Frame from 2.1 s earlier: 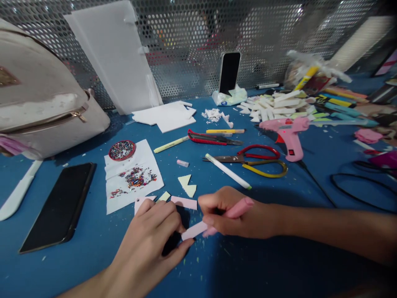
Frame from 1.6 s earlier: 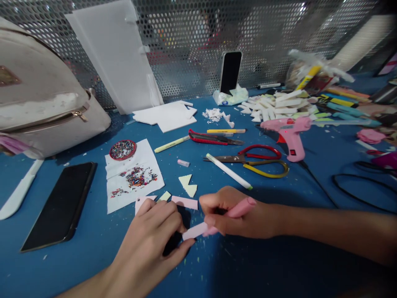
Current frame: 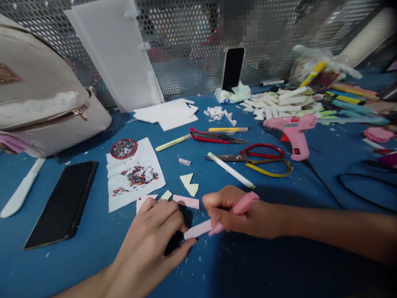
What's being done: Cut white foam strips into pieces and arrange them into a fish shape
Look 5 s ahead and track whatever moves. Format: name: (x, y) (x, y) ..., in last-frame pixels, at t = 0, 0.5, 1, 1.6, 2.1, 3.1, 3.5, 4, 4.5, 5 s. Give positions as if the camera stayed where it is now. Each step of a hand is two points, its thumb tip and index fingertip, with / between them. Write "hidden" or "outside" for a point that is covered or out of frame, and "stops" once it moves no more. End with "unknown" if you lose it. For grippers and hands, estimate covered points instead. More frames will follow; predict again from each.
pink marker: (236, 212) (234, 209) (235, 208) (232, 211) (232, 212) (232, 213) (233, 216) (236, 202) (233, 198) (241, 198)
pink foam strip: (199, 229) (199, 230) (199, 229) (199, 229) (199, 229) (199, 229) (199, 230) (207, 229) (207, 228) (205, 217)
left hand: (191, 230)/(184, 234) (192, 231)/(184, 234) (191, 230)/(184, 234) (192, 233)/(183, 234) (192, 233)/(184, 235) (191, 233)/(183, 234) (193, 233)/(183, 234) (208, 253)/(189, 229) (200, 252)/(202, 245) (197, 242)/(204, 232)
right hand: (203, 218)/(223, 223) (204, 217)/(223, 223) (205, 216)/(224, 223) (204, 220)/(216, 224) (204, 223)/(216, 226) (205, 230)/(214, 227) (206, 232)/(218, 230) (211, 203)/(200, 200) (218, 194)/(199, 191) (217, 196)/(208, 197)

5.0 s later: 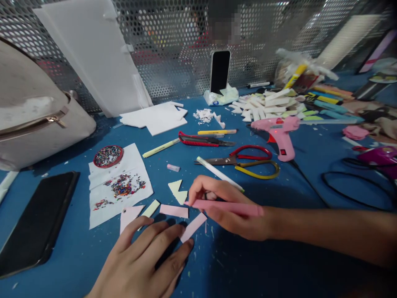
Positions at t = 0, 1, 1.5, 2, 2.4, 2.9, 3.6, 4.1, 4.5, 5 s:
pink marker: (226, 208) (219, 208) (220, 209) (219, 212) (217, 207) (219, 207) (219, 207) (216, 211) stops
left hand: (184, 257)/(192, 244) (183, 266)/(191, 243) (183, 267)/(191, 243) (183, 263)/(191, 240) (182, 265)/(191, 242) (183, 262)/(192, 241) (182, 265)/(192, 244) (180, 259)/(189, 242) (178, 259)/(187, 243) (176, 257)/(186, 242)
right hand: (201, 208)/(194, 207) (191, 215)/(209, 222) (190, 217)/(209, 223) (190, 217)/(207, 223) (191, 213)/(209, 221) (192, 205)/(210, 219) (193, 201)/(210, 220) (190, 216)/(203, 218) (191, 217)/(205, 222) (190, 222)/(204, 223)

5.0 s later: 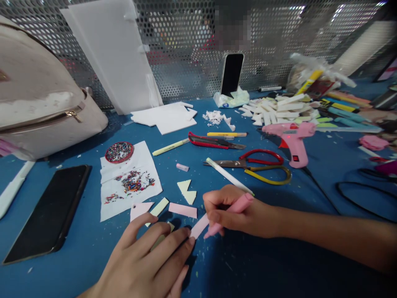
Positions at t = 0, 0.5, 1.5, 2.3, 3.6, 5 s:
right hand: (203, 222)/(215, 225) (202, 223)/(212, 226) (203, 222)/(212, 226) (202, 217)/(213, 226) (205, 203)/(217, 220) (205, 201)/(219, 215)

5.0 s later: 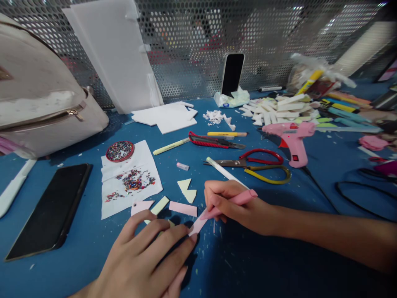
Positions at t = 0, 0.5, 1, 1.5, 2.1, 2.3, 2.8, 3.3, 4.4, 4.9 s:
pink marker: (230, 204) (230, 216) (229, 217) (228, 216) (223, 215) (224, 216) (224, 210) (227, 209) (231, 212) (237, 212)
pink foam strip: (198, 225) (197, 226) (197, 225) (196, 225) (194, 228) (194, 227) (194, 227) (195, 226) (200, 233) (200, 234)
left hand: (181, 254)/(196, 240) (187, 256)/(196, 240) (188, 256)/(196, 242) (186, 254)/(194, 243) (186, 255)/(193, 244) (185, 254)/(193, 244) (185, 257)/(192, 246) (187, 254)/(195, 244) (196, 278)/(207, 264) (188, 247)/(193, 233)
right hand: (205, 199)/(219, 214) (204, 227)/(209, 225) (204, 227)/(212, 227) (202, 226)/(209, 225) (203, 231)/(207, 226) (203, 231)/(206, 225) (202, 219)/(208, 223) (203, 213)/(212, 220) (211, 211)/(208, 221) (210, 211)/(225, 222)

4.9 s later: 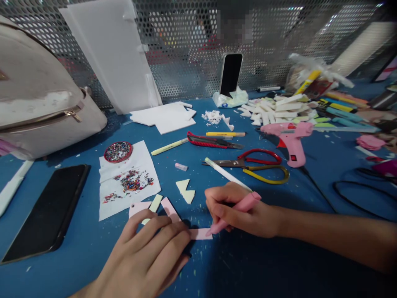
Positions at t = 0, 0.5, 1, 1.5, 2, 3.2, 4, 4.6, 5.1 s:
pink marker: (234, 213) (229, 213) (225, 212) (227, 213) (231, 220) (229, 212) stops
right hand: (208, 211)/(223, 222) (203, 217)/(210, 221) (202, 219)/(211, 222) (203, 217)/(212, 222) (203, 224)/(215, 231) (203, 216)/(216, 226) (204, 214)/(217, 224) (203, 209)/(217, 224) (203, 210)/(219, 223)

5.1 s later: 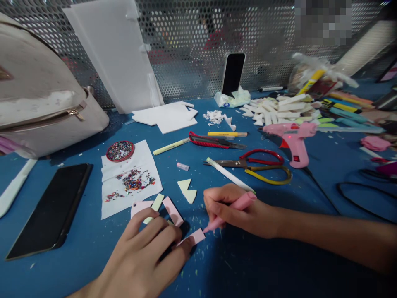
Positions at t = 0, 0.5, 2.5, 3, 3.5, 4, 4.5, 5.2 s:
pink marker: (231, 211) (233, 205) (220, 200) (220, 200) (220, 200) (216, 195) (213, 191) (209, 218)
pink foam strip: (194, 238) (198, 247) (202, 231) (202, 231) (202, 234) (194, 206) stops
pink foam strip: (172, 211) (172, 211) (172, 216) (172, 213) (176, 233) (181, 249) (195, 238) (194, 247)
left hand: (186, 246)/(194, 240) (188, 249)/(196, 243) (149, 226)/(161, 215) (180, 226)/(175, 185) (173, 243)/(180, 203) (178, 263)/(189, 223) (193, 259)/(207, 216) (185, 262)/(201, 250)
right hand: (205, 210)/(221, 223) (211, 200)/(218, 219) unknown

